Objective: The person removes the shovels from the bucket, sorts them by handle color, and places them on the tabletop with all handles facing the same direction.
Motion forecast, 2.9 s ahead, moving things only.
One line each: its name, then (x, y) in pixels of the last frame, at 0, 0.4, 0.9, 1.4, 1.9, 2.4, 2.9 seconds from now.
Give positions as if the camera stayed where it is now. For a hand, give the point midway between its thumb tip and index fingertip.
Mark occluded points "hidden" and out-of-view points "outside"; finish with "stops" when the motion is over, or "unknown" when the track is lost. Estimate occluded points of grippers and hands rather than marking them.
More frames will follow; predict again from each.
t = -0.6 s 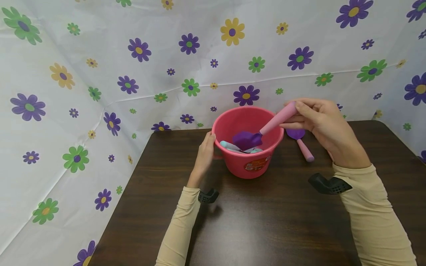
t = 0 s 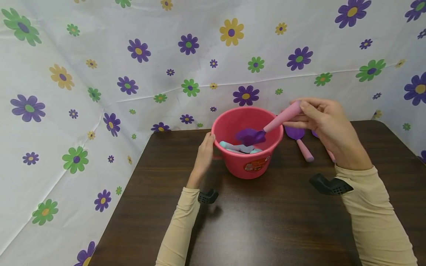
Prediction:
purple shovel with pink handle: (268, 128) (270, 125) (277, 119) (285, 115) (297, 111) (306, 108) (321, 106)
right hand: (295, 102) (298, 100) (308, 97) (324, 90) (339, 87) (353, 87) (368, 88)

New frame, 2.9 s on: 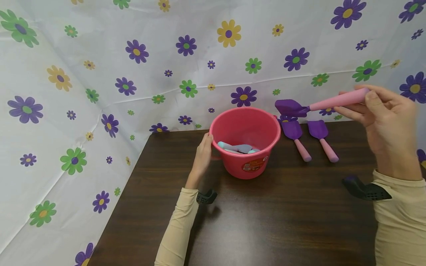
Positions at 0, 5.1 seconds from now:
purple shovel with pink handle: (317, 106) (364, 131)
right hand: (363, 88) (391, 122)

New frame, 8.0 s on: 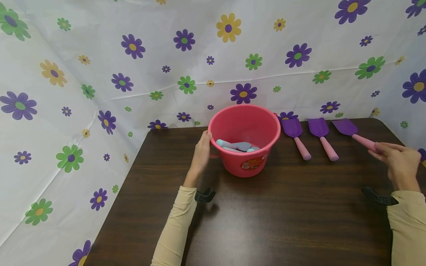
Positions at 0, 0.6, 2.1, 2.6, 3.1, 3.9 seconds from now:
right hand: (380, 143) (374, 144) (372, 148) (374, 144) (381, 140) (386, 125)

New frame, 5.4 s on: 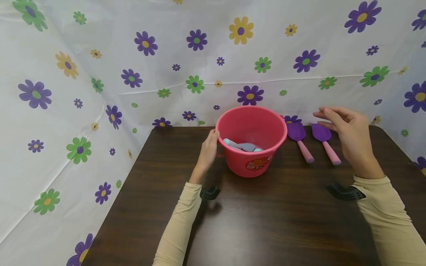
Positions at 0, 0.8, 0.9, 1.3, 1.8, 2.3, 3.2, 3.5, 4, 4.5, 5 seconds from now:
right hand: (324, 107) (272, 111) (266, 114) (249, 121) (238, 125) (232, 129) (226, 137) (225, 139) (223, 141) (225, 143) (227, 143)

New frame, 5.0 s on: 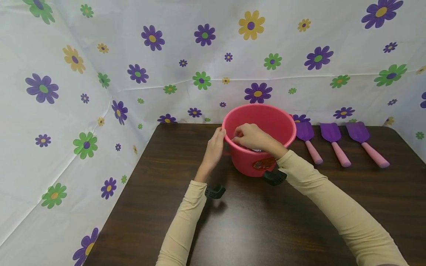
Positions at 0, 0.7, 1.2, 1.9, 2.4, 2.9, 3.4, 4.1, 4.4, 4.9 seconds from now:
light blue shovel: hidden (244, 141) (245, 140) (247, 139) (251, 137) (255, 137) (258, 134) (264, 131) (267, 130) (273, 129)
right hand: (234, 142) (239, 135) (243, 132) (249, 132) (256, 130) (264, 129) (269, 128) (278, 124) (281, 125) (288, 123)

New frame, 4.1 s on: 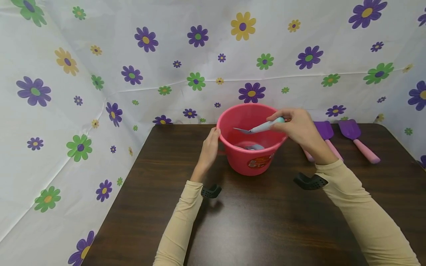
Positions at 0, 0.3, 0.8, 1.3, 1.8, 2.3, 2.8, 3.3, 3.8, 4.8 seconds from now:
light blue shovel: (258, 129) (260, 129) (266, 128) (274, 125) (282, 123) (295, 121) (310, 119) (323, 122) (332, 131) (342, 143)
right hand: (270, 123) (274, 124) (281, 122) (292, 121) (302, 120) (317, 119) (333, 117) (347, 122) (355, 131) (360, 142)

